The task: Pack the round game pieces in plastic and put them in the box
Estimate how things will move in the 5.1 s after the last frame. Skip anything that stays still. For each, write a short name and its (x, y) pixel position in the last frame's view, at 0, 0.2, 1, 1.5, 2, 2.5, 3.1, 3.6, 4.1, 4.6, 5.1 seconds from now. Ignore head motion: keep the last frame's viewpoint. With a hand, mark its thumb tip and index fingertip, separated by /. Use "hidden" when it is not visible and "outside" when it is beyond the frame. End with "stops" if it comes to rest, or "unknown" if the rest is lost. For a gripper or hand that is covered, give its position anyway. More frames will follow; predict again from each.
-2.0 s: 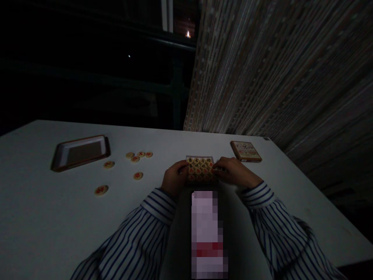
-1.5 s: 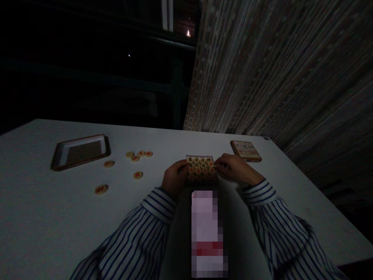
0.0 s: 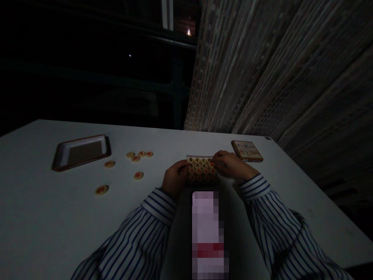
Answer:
left hand: (189, 167)/(191, 164) (189, 167)/(191, 164) (189, 167)/(191, 164) (188, 167)/(189, 164) (189, 179)/(189, 173) (191, 184)/(191, 176) (188, 184)/(188, 177) (174, 190)/(176, 184) (143, 196)/(146, 194) (86, 199)/(93, 193) (93, 175)/(99, 168)
right hand: (215, 166)/(210, 163) (215, 166)/(210, 163) (215, 166)/(211, 163) (220, 165)/(215, 161) (220, 188)/(217, 171) (220, 184)/(215, 172) (222, 184)/(219, 172) (223, 175)/(218, 169) (202, 168)/(198, 165) (173, 162)/(169, 158) (145, 159)/(145, 157)

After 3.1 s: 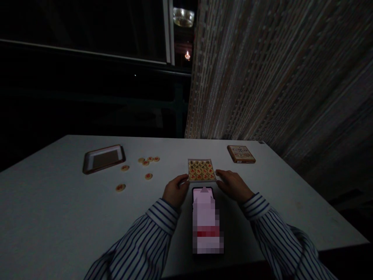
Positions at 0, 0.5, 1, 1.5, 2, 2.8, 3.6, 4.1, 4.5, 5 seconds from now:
round wooden game piece: (142, 160) (142, 160) (142, 160) (142, 160) (142, 160) (140, 162) (129, 154) (127, 153) (126, 153) (130, 152)
left hand: (189, 182)/(189, 177) (178, 185)/(180, 182) (153, 190)/(156, 189) (112, 192)/(115, 189) (115, 175)/(118, 171) (123, 162)/(130, 159) (125, 157)/(129, 152) (122, 152)/(128, 151) (122, 151)/(127, 151) (126, 152)/(129, 151)
right hand: (218, 182)/(216, 172) (218, 173)/(214, 169) (200, 167)/(197, 165) (176, 163)/(174, 161) (154, 162)/(154, 161) (138, 164)/(142, 162) (129, 157)/(129, 156) (124, 151)/(123, 153) (125, 149)/(125, 153) (132, 149)/(131, 152)

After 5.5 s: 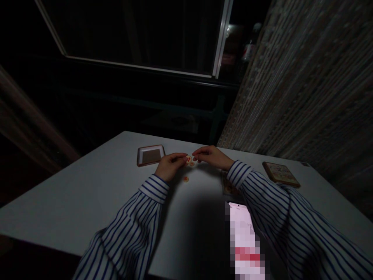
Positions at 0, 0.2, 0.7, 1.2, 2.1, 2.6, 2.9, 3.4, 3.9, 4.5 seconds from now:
round wooden game piece: (189, 159) (193, 161) (206, 164) (219, 169) (234, 169) (242, 164) (241, 160) stops
left hand: (190, 158)/(188, 156) (194, 159)/(192, 157) (208, 163)/(203, 160) (220, 169)/(216, 167) (235, 169)/(231, 167) (241, 164)/(238, 162) (242, 162)/(238, 161) stops
right hand: (195, 157)/(192, 157) (201, 157)/(197, 157) (216, 155)/(212, 155) (235, 155)/(229, 155) (241, 166)/(238, 166) (243, 164)/(238, 163) (242, 161)/(238, 161) (241, 164)/(237, 162) stops

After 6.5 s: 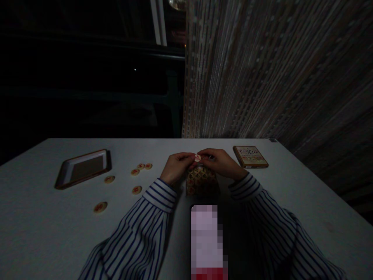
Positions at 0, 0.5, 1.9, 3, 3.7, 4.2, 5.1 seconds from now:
round wooden game piece: (198, 158) (197, 159) (205, 169) stops
left hand: (198, 158)/(197, 156) (199, 158)/(197, 157) (190, 163)/(190, 163) stops
right hand: (200, 161)/(196, 156) (198, 164)/(196, 157) (206, 172)/(203, 169) (206, 172)/(204, 172) (207, 173)/(205, 173) (207, 173)/(204, 173) (208, 169)/(205, 170)

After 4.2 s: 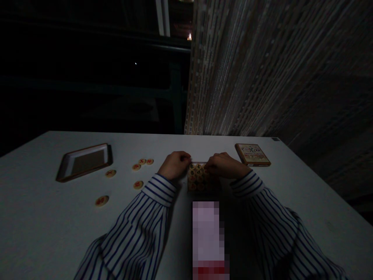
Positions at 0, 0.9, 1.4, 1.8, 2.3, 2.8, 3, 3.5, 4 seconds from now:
left hand: (191, 160)/(191, 159) (190, 160)/(191, 159) (189, 156)/(189, 154) (181, 146)/(181, 146) (158, 133)/(159, 134) (129, 125)/(128, 126) (127, 126)/(128, 129) (104, 151)/(108, 153) (117, 158)/(121, 158)
right hand: (209, 170)/(206, 170) (210, 166)/(206, 166) (211, 159)/(207, 160) (213, 149)/(208, 147) (216, 146)/(211, 144) (218, 145)/(212, 142) (218, 145)/(213, 142) (213, 149)/(209, 147) (206, 148)/(204, 149)

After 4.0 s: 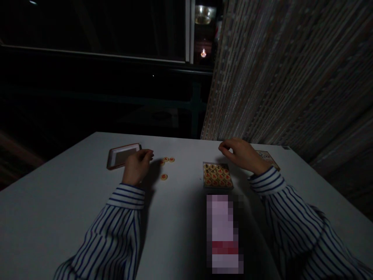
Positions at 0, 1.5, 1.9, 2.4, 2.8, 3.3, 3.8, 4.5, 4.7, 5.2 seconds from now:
round wooden game piece: (163, 163) (160, 164) (159, 160) (158, 158) (160, 159) (176, 161) (196, 165) (207, 163) stops
left hand: (153, 153)/(154, 154) (162, 165)/(162, 167) (161, 160)/(163, 161) (163, 159)/(159, 157) (166, 159)/(162, 159) (180, 162)/(176, 162) (198, 163)/(195, 163) (206, 161)/(204, 161) stops
right hand: (221, 149)/(220, 150) (168, 161)/(168, 164) (171, 159)/(170, 161) (176, 157)/(171, 156) (180, 157)/(174, 156) (195, 155)/(189, 153) (207, 158)/(200, 156) (212, 162)/(205, 159) (211, 162)/(205, 160) (207, 164)/(202, 161)

